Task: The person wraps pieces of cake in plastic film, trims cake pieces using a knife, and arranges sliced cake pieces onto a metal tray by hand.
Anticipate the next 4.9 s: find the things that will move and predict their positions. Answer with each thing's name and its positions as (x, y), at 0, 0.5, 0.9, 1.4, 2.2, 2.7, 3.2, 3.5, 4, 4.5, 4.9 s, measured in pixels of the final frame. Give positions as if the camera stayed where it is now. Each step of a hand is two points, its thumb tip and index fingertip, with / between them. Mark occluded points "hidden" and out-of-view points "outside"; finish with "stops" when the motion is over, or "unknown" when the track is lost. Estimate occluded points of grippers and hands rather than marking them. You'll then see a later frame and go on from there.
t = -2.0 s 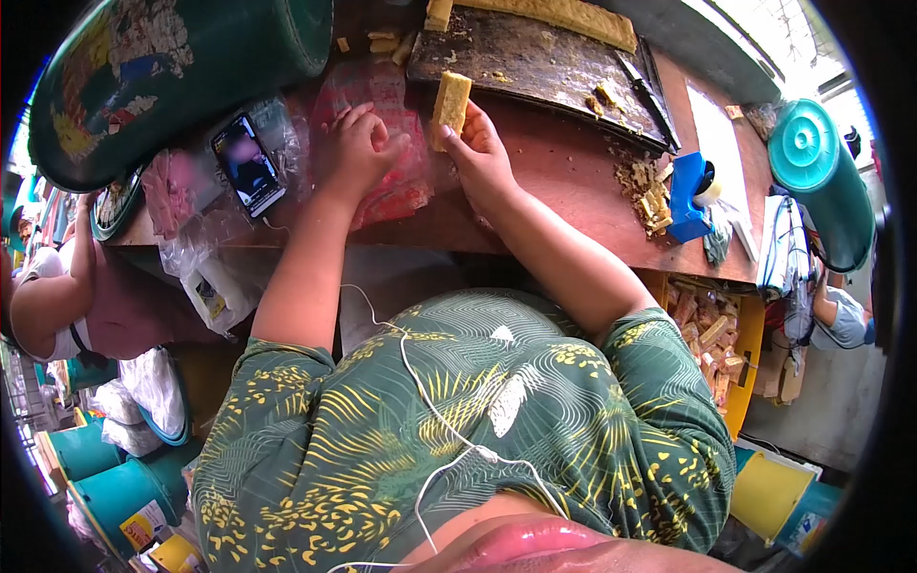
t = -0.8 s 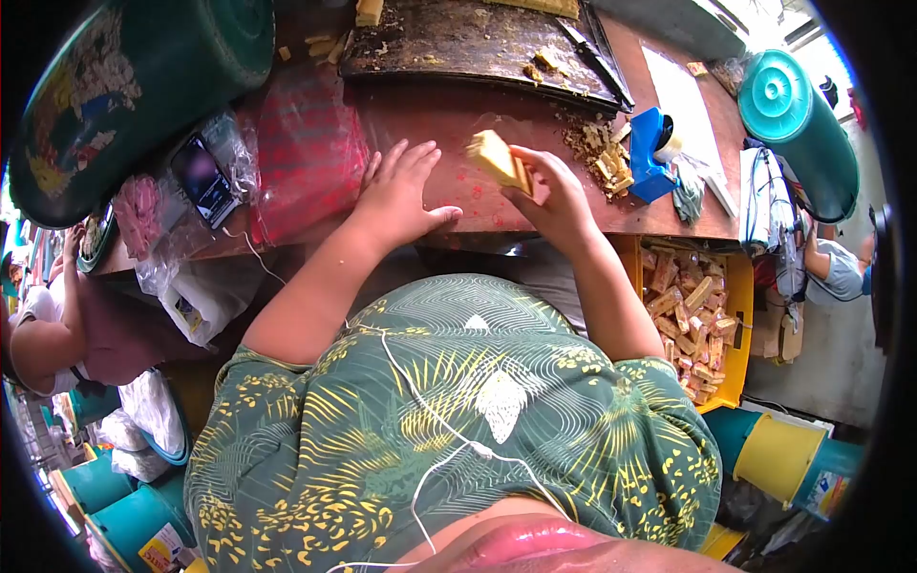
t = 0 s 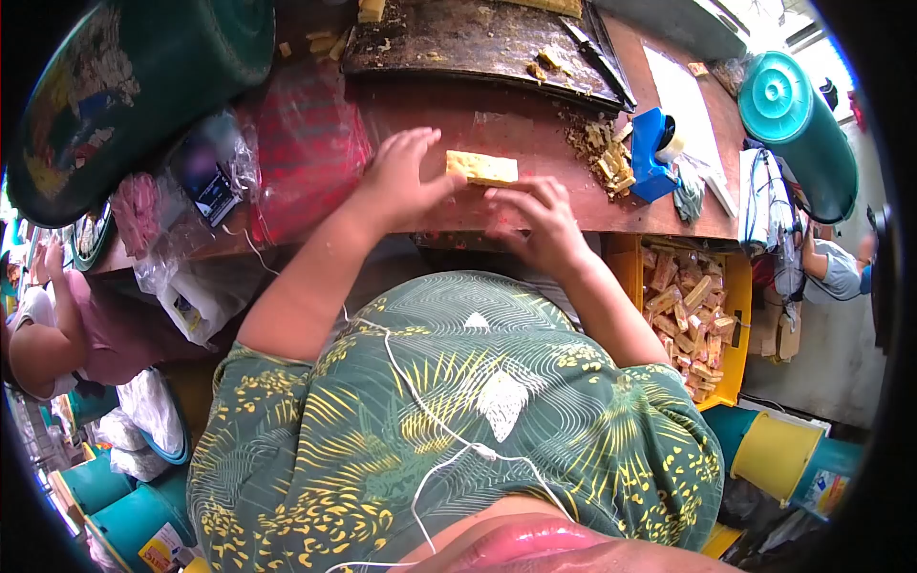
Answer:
yellow cake slice: (481, 168) (481, 168) (481, 168) (487, 196) (485, 184) (482, 184) (485, 179) (494, 166) (482, 183) (481, 188) (493, 190)
clear plastic film with red print: (480, 198) (488, 179) (499, 171) (500, 190) (495, 186) (492, 189) (494, 185) (508, 170) (496, 193) stops
left hand: (457, 180)/(434, 132) (479, 146)/(466, 129) (499, 176)/(517, 137) (480, 188)/(493, 146) (454, 179)/(447, 174) (443, 202)/(450, 192) (467, 211)/(456, 170) (478, 170)/(491, 155) (500, 222)/(492, 153) stops
right hand: (498, 230)/(491, 193) (518, 247)/(512, 233) (516, 182)/(515, 155) (519, 190)/(528, 186) (533, 192)/(542, 187) (537, 212)/(531, 204) (517, 219)/(526, 194) (523, 198)/(543, 150) (518, 208)/(519, 185) (686, 190)/(672, 184) (675, 166)/(671, 174)

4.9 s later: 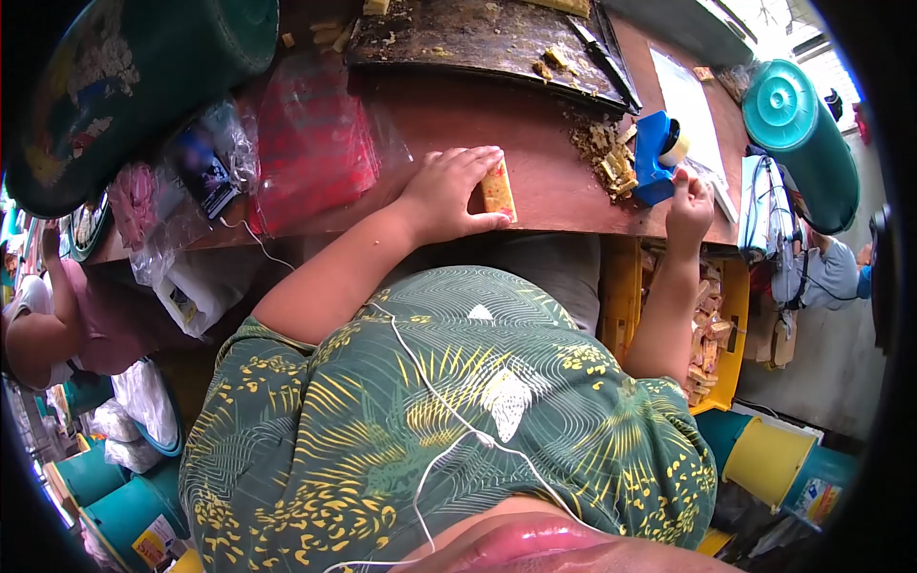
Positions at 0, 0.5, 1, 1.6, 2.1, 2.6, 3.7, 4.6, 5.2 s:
yellow cake slice: (499, 191) (498, 191) (499, 189) (498, 186) (497, 184) (503, 192) (520, 199) (650, 219) hidden
clear plastic film with red print: (499, 191) (498, 191) (499, 189) (498, 188) (498, 188) (503, 192) (522, 199) (650, 219) hidden
right hand: (678, 171)/(675, 179) (679, 185)/(670, 196) (681, 192)/(671, 201) (669, 208)/(665, 224) (497, 233)/(497, 215) (599, 165)/(608, 143) (587, 183)/(585, 197) (650, 246)/(661, 223) (442, 18)/outside

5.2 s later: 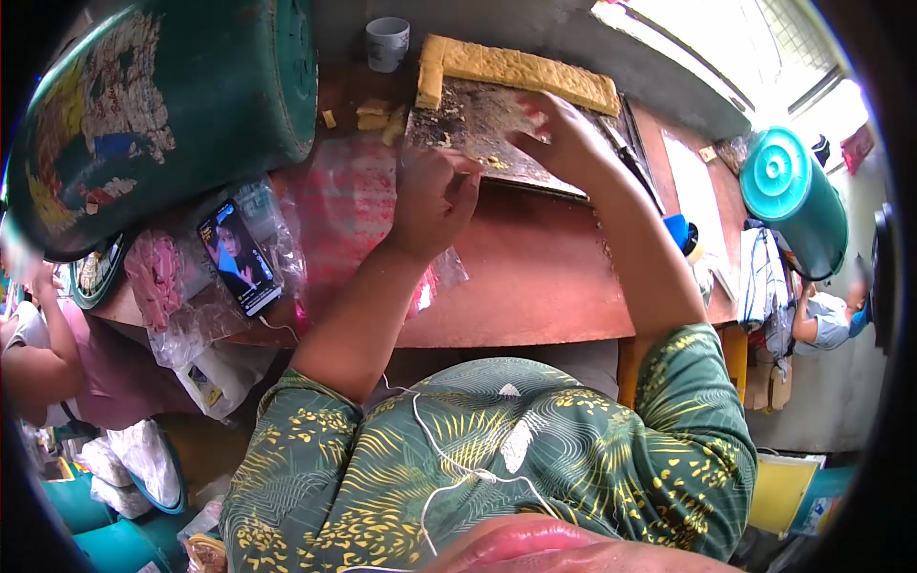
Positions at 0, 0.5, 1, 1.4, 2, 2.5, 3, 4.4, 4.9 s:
yellow cake slice: (430, 74) (430, 62) (586, 209) (585, 238) (579, 245) (566, 247) (560, 237) (551, 213) (556, 233)
black-handled knife: (628, 155) (628, 155) (628, 155) (628, 155) (628, 155) (628, 155) (626, 155) (633, 182) (617, 238)
left hand: (473, 175)/(475, 169) (480, 182)/(483, 175) (477, 178)/(481, 176) (520, 206)/(523, 198) (562, 259)/(549, 219) (565, 273)/(554, 200) (564, 263)/(559, 226) (545, 218)/(545, 213) (550, 248)/(548, 219)
right hand: (507, 136)/(521, 103) (424, 91)/(444, 59) (586, 220)/(591, 181) (582, 259)/(598, 221) (566, 272)/(604, 227) (566, 267)/(583, 206) (628, 170)/(637, 153) (645, 208)/(646, 196) (639, 279)/(630, 259)

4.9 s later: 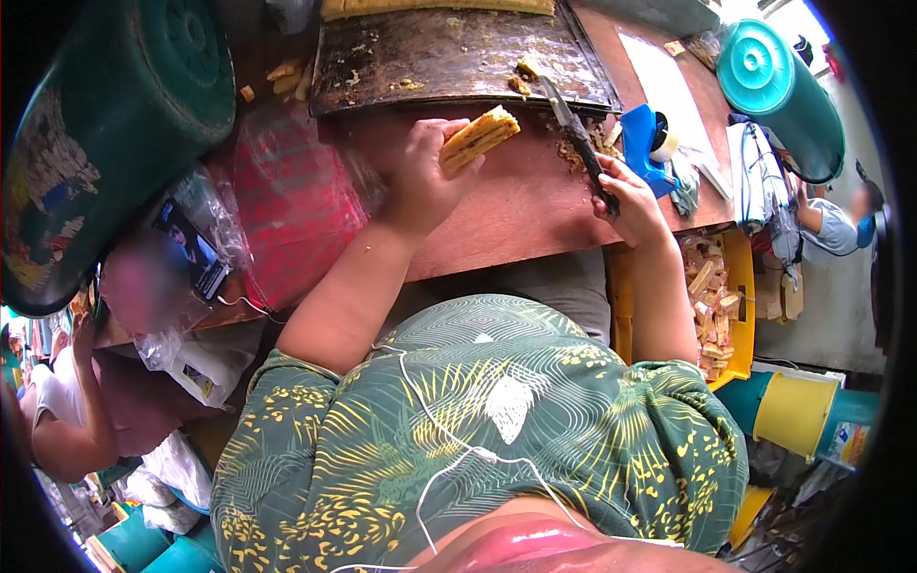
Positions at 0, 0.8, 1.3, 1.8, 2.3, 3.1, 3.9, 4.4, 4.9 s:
yellow cake slice: (480, 139) (454, 150) (464, 184) (477, 180) stops
black-handled knife: (577, 139) (586, 162) (532, 185) (517, 192) (503, 199) (499, 199) (542, 193) (496, 209) (485, 197)
thin strip of cake trimming: hidden hidden hidden hidden hidden hidden (552, 192) (584, 189) (584, 189)
left hand: (479, 156)/(467, 126) (449, 167)/(445, 140) (471, 229)/(467, 162) (488, 215)/(478, 170) (487, 210)/(477, 174) (480, 210)/(482, 178) stops
right hand: (601, 177)/(589, 156) (619, 218)/(620, 187) (555, 246)/(553, 224) (549, 255)/(547, 202) (541, 269)/(531, 210) (538, 263)/(526, 209) (574, 259)/(570, 204) (544, 285)/(533, 223) (536, 274)/(522, 211)

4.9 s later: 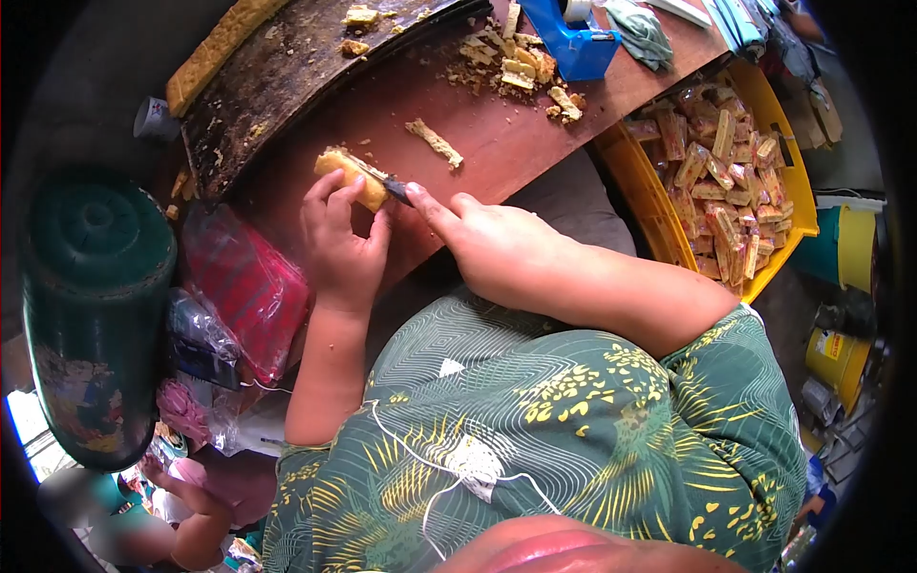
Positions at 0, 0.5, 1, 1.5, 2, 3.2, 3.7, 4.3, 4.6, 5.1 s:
yellow cake slice: (354, 178) (353, 177) (355, 180) (355, 184) (354, 180) (356, 181) (351, 177) (323, 207) (327, 223) (318, 223)
black-handled knife: (390, 185) (388, 183) (379, 175) (422, 179) (443, 167) (469, 197) (400, 183) (383, 213) (380, 225) (442, 190)
left hand: (386, 205)/(360, 183) (385, 206)/(358, 184) (383, 207)/(358, 184) (395, 192)/(315, 150) (394, 188)/(301, 137) (349, 185)/(311, 164) (342, 175)/(306, 164) (329, 204)/(300, 186) (337, 216)/(305, 187) (332, 233)/(300, 190)
right hand: (473, 249)/(420, 187) (462, 238)/(420, 181) (452, 226)/(407, 172) (497, 222)/(453, 177) (512, 212)/(472, 167) (543, 221)/(504, 197) (466, 195)/(430, 179) (459, 218)/(425, 209) (461, 227)/(422, 216) (514, 220)/(488, 187)

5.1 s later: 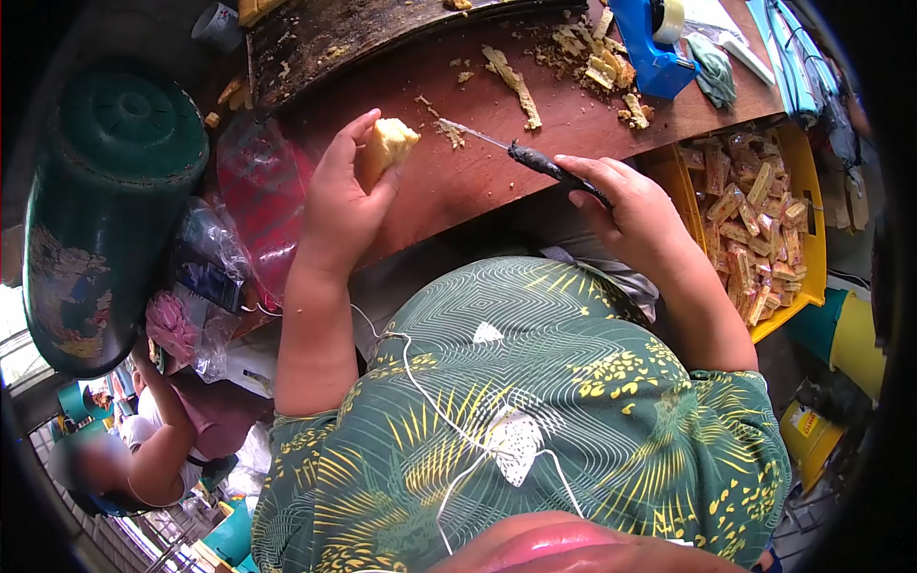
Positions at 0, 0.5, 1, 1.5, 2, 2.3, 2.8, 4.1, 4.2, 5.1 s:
yellow cake slice: (384, 152) (348, 163) (328, 172) (328, 177) (337, 176) (329, 180) (340, 177) (335, 181) stops
black-handled knife: (517, 152) (513, 141) (457, 206) (458, 154) (473, 107) (434, 181) (455, 177) (556, 200) (547, 200) (541, 89)
left hand: (395, 166)/(375, 115) (357, 161)/(330, 120) (336, 169)/(308, 129) (333, 173)/(308, 136) (340, 172)/(314, 133) (332, 175)/(309, 139) (341, 173)/(321, 135) (339, 175)/(313, 140) (337, 175)/(313, 141) (329, 174)/(313, 140)
right hand: (577, 198)/(562, 161) (572, 188)/(547, 154) (531, 237)/(498, 208) (531, 199)/(498, 167) (532, 152)/(508, 117) (506, 220)/(479, 189) (521, 210)/(496, 181) (612, 233)/(595, 204) (604, 237)/(588, 208) (596, 157)/(571, 110)

